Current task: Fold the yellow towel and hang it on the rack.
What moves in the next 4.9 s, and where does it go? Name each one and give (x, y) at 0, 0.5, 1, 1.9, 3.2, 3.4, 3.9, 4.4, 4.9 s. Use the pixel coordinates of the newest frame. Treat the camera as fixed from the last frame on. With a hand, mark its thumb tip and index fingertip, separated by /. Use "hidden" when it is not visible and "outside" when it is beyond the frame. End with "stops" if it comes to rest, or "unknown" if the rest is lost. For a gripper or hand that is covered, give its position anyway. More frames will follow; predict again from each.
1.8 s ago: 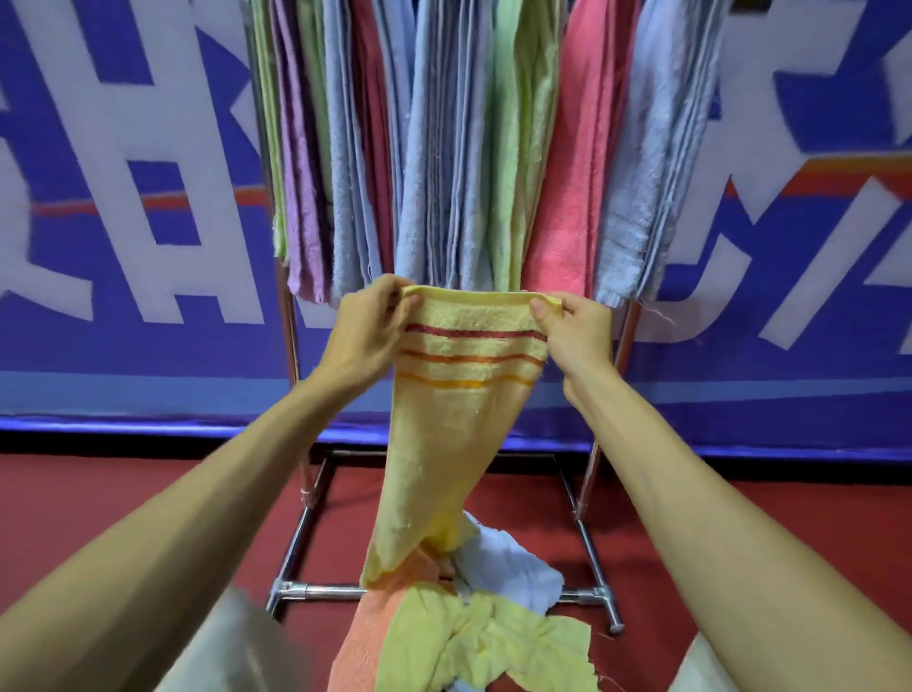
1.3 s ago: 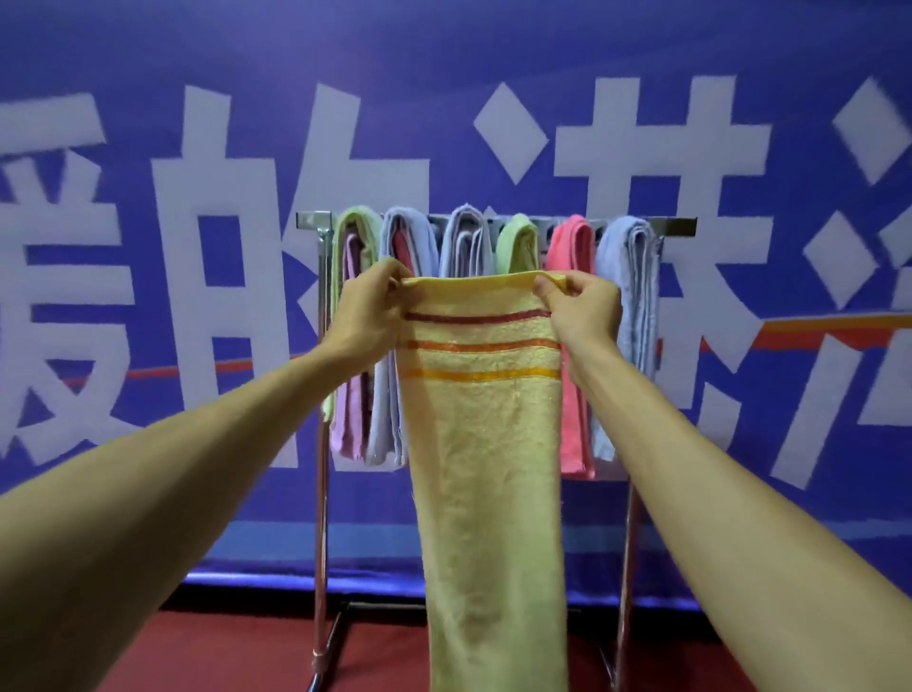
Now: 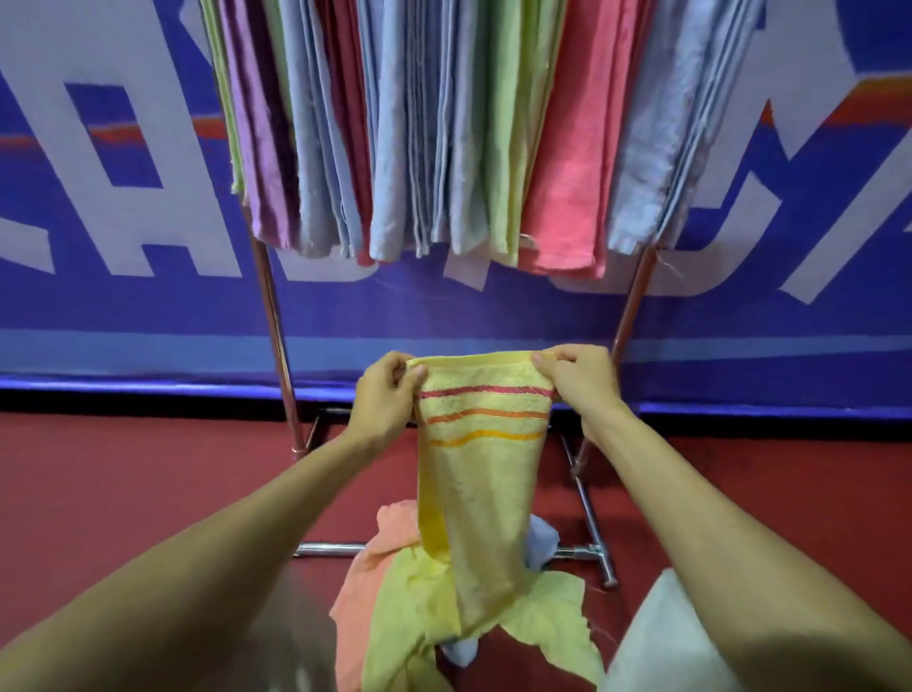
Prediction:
yellow towel with red and orange stripes: (482, 492) (481, 492) (473, 511) (478, 521) (491, 377) (501, 356) (459, 392) (442, 399) (454, 468)
left hand: (419, 369)/(423, 376) (457, 365)/(460, 376) (487, 414)/(483, 402) (472, 437)/(464, 426) (460, 31)/(471, 62) (481, 28)/(493, 57) (425, 95)/(433, 121) (395, 125)/(409, 155) (361, 312)/(374, 315)
right hand: (528, 358)/(530, 370) (514, 374)/(511, 372) (485, 402)/(476, 404) (496, 404)/(484, 404) (523, 123)/(507, 125) (528, 116)/(517, 125) (494, 167)/(487, 184) (455, 270)/(438, 290) (440, 403)/(453, 409)

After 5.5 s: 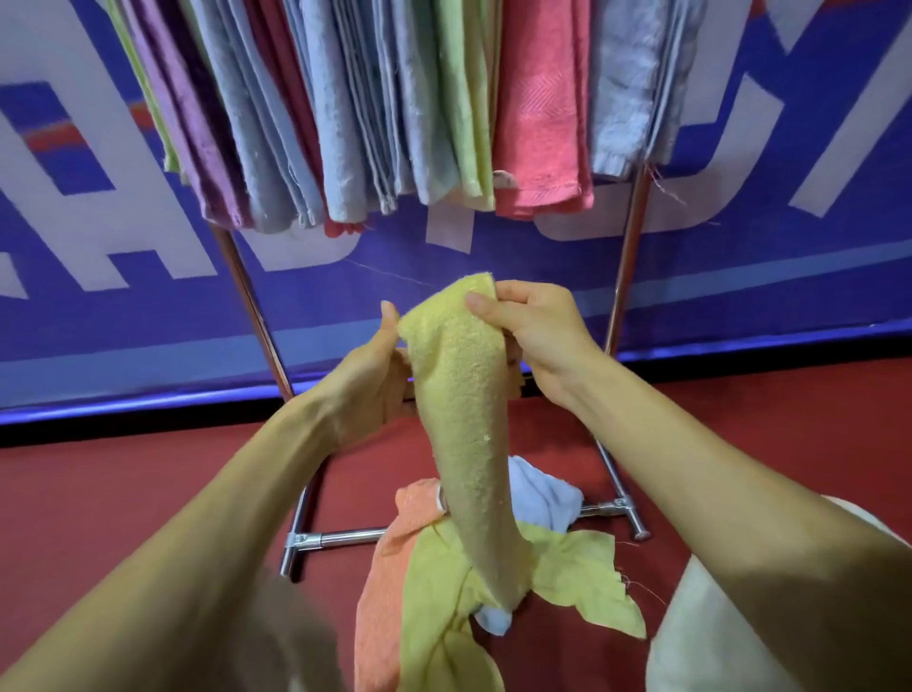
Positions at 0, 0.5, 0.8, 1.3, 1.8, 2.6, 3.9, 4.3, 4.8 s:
yellow towel with red and orange stripes: (465, 421) (495, 436) (451, 438) (438, 424) (488, 413) (426, 446) (526, 287) (561, 110) outside
left hand: (393, 300)/(461, 335) (464, 336)/(480, 345) (408, 291)/(420, 312) (383, 306)/(392, 318) (467, 361)/(477, 372) (423, 318)/(439, 331) (538, 140)/(525, 141) outside outside
right hand: (465, 302)/(463, 301) (514, 294)/(499, 317) (489, 300)/(440, 335) (436, 352)/(435, 337) (484, 283)/(488, 276) (460, 335)/(450, 352) (657, 129)/(644, 156) outside outside

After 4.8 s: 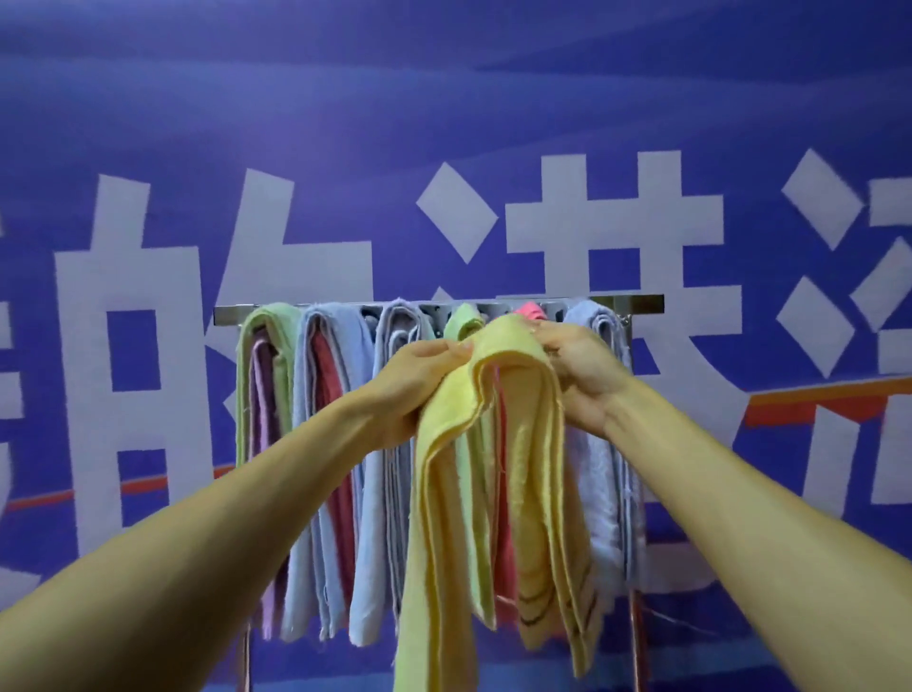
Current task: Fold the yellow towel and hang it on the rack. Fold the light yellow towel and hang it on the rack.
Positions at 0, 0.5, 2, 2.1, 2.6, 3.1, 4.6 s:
yellow towel with red and orange stripes: (477, 485) (465, 409) (461, 433) (459, 437) (463, 454) (444, 452) hidden
left hand: (473, 347)/(484, 366) (429, 295)/(430, 270) (451, 408)/(475, 415) (444, 422)/(468, 433) (475, 470)/(460, 436) (427, 503)/(434, 490) outside
right hand: (509, 332)/(495, 330) (476, 288)/(489, 303) (489, 372)/(473, 404) (491, 387)/(469, 420) (482, 433)/(488, 450) (466, 457)/(426, 496) outside

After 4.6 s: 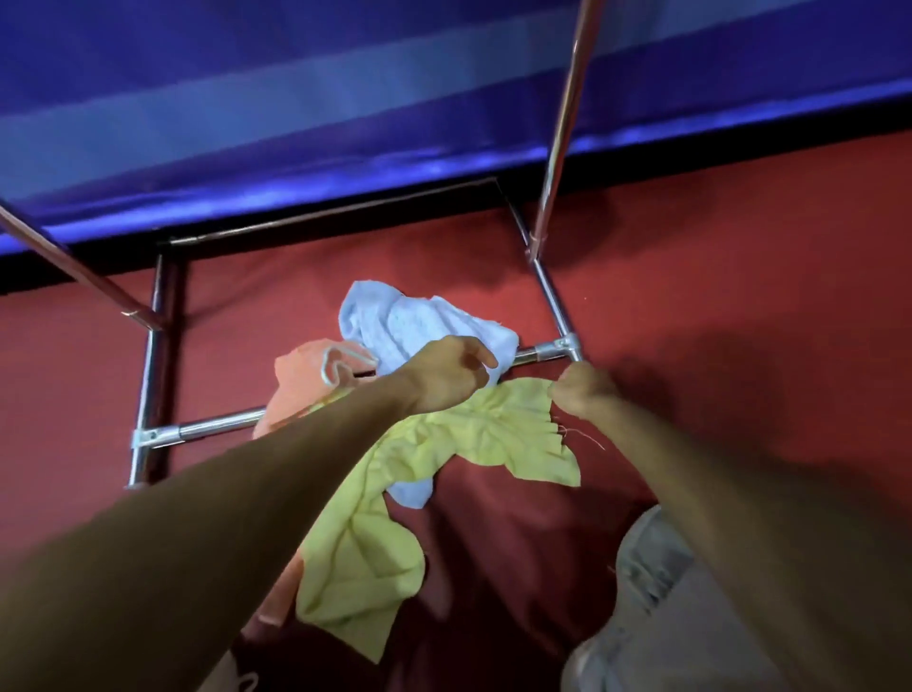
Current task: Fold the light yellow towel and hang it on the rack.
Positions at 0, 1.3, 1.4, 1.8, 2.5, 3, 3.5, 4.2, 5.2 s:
plain light yellow towel: (406, 459) (229, 614) (240, 589) (251, 514) (217, 539) (256, 551) (165, 505) outside (19, 458)
left hand: (477, 370)/(494, 366) (243, 236)/(282, 140) (249, 230)/(280, 182) (278, 202)/(99, 175) (188, 166)/(132, 176) (181, 208)/(216, 258) outside unknown
right hand: (553, 386)/(564, 390) (149, 79)/(138, 94) (111, 52)/(82, 69) (247, 97)/(245, 66) (228, 52)/(281, 57) (189, 47)/(192, 78) (247, 56)/(363, 98) (383, 264)/(352, 229) (436, 254)/(401, 251)

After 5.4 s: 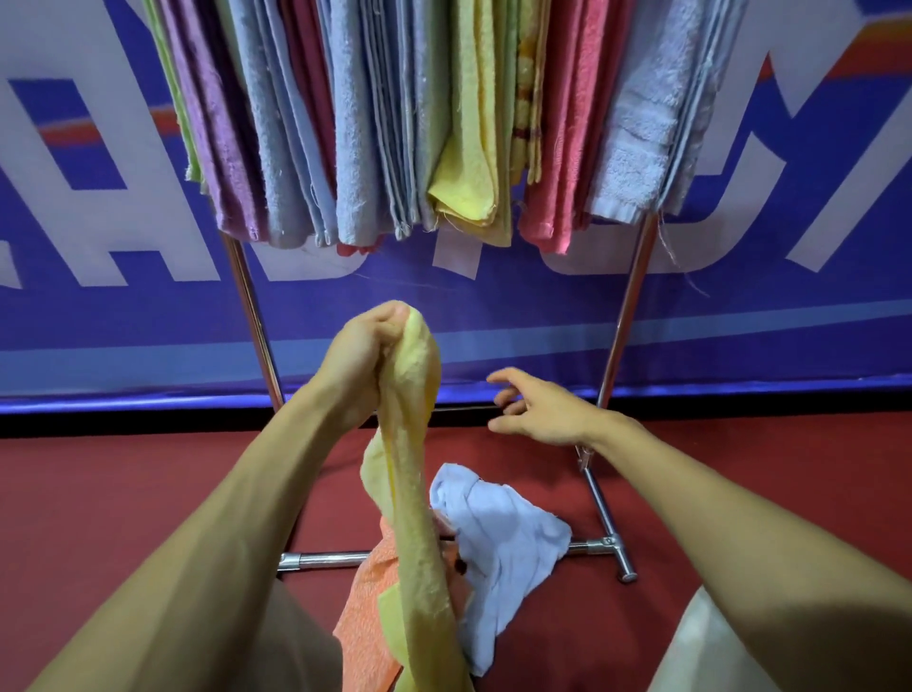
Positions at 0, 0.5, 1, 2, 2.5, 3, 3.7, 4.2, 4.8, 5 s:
plain light yellow towel: (413, 514) (456, 507) (435, 493) (479, 531) (473, 543) (479, 542) (491, 539) (463, 530) (466, 518) (464, 517)
left hand: (400, 345)/(402, 340) (439, 306)/(450, 332) (374, 289)/(382, 307) (445, 356)/(445, 360) (462, 368)/(466, 373) (447, 378)/(464, 376) (481, 368)/(492, 381) (437, 347)/(438, 353) (420, 333)/(428, 344) (411, 326)/(419, 336)
right hand: (488, 426)/(485, 384) (495, 440)/(489, 435) (507, 426)/(518, 429) (509, 387)/(500, 366) (471, 359)/(487, 369) (485, 401)/(492, 387) (485, 360)/(485, 370) (499, 411)/(518, 420) (505, 380)/(509, 352) (513, 366)/(515, 365)

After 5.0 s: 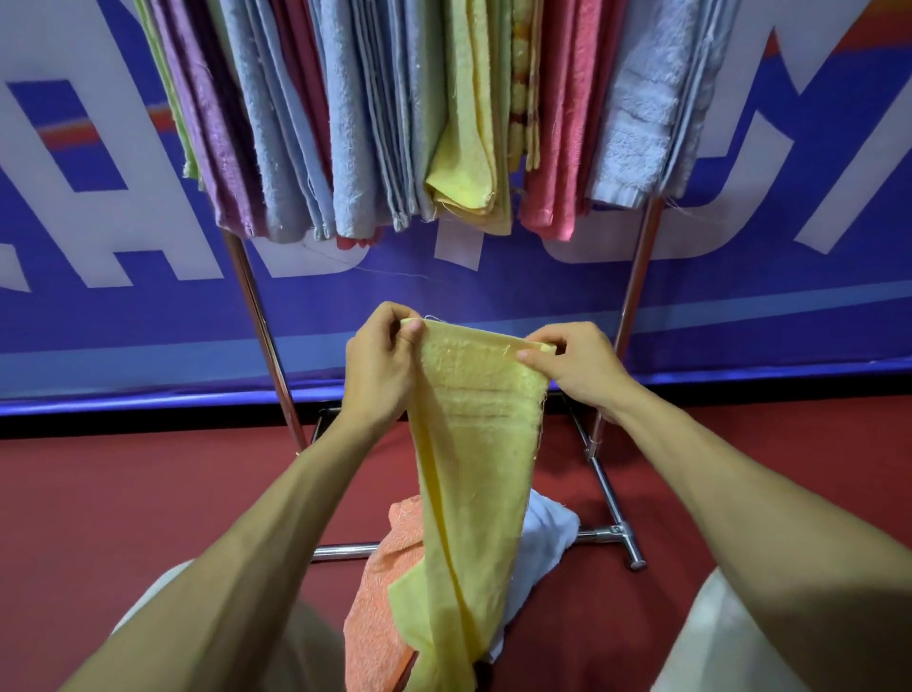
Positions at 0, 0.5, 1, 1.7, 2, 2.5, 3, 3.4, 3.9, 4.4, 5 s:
plain light yellow towel: (470, 507) (466, 496) (459, 462) (445, 220) (447, 238) (485, 449) (500, 495) (491, 516) (503, 522) (507, 531) (506, 531)
left hand: (413, 317)/(421, 327) (389, 305)/(401, 309) (365, 232)/(378, 225) outside outside (397, 242)/(406, 243) (439, 342)/(449, 351) (464, 362)/(464, 368) (483, 409)/(480, 368) (478, 401)/(452, 343) (495, 367)/(482, 385)
right hand: (516, 356)/(518, 354) (525, 325)/(528, 316) (540, 225)/(538, 222) outside outside (546, 244)/(544, 256) (541, 338)/(541, 336) (498, 371)/(491, 371) (493, 353)/(487, 368) (516, 389)/(504, 384) (520, 371)/(515, 368)

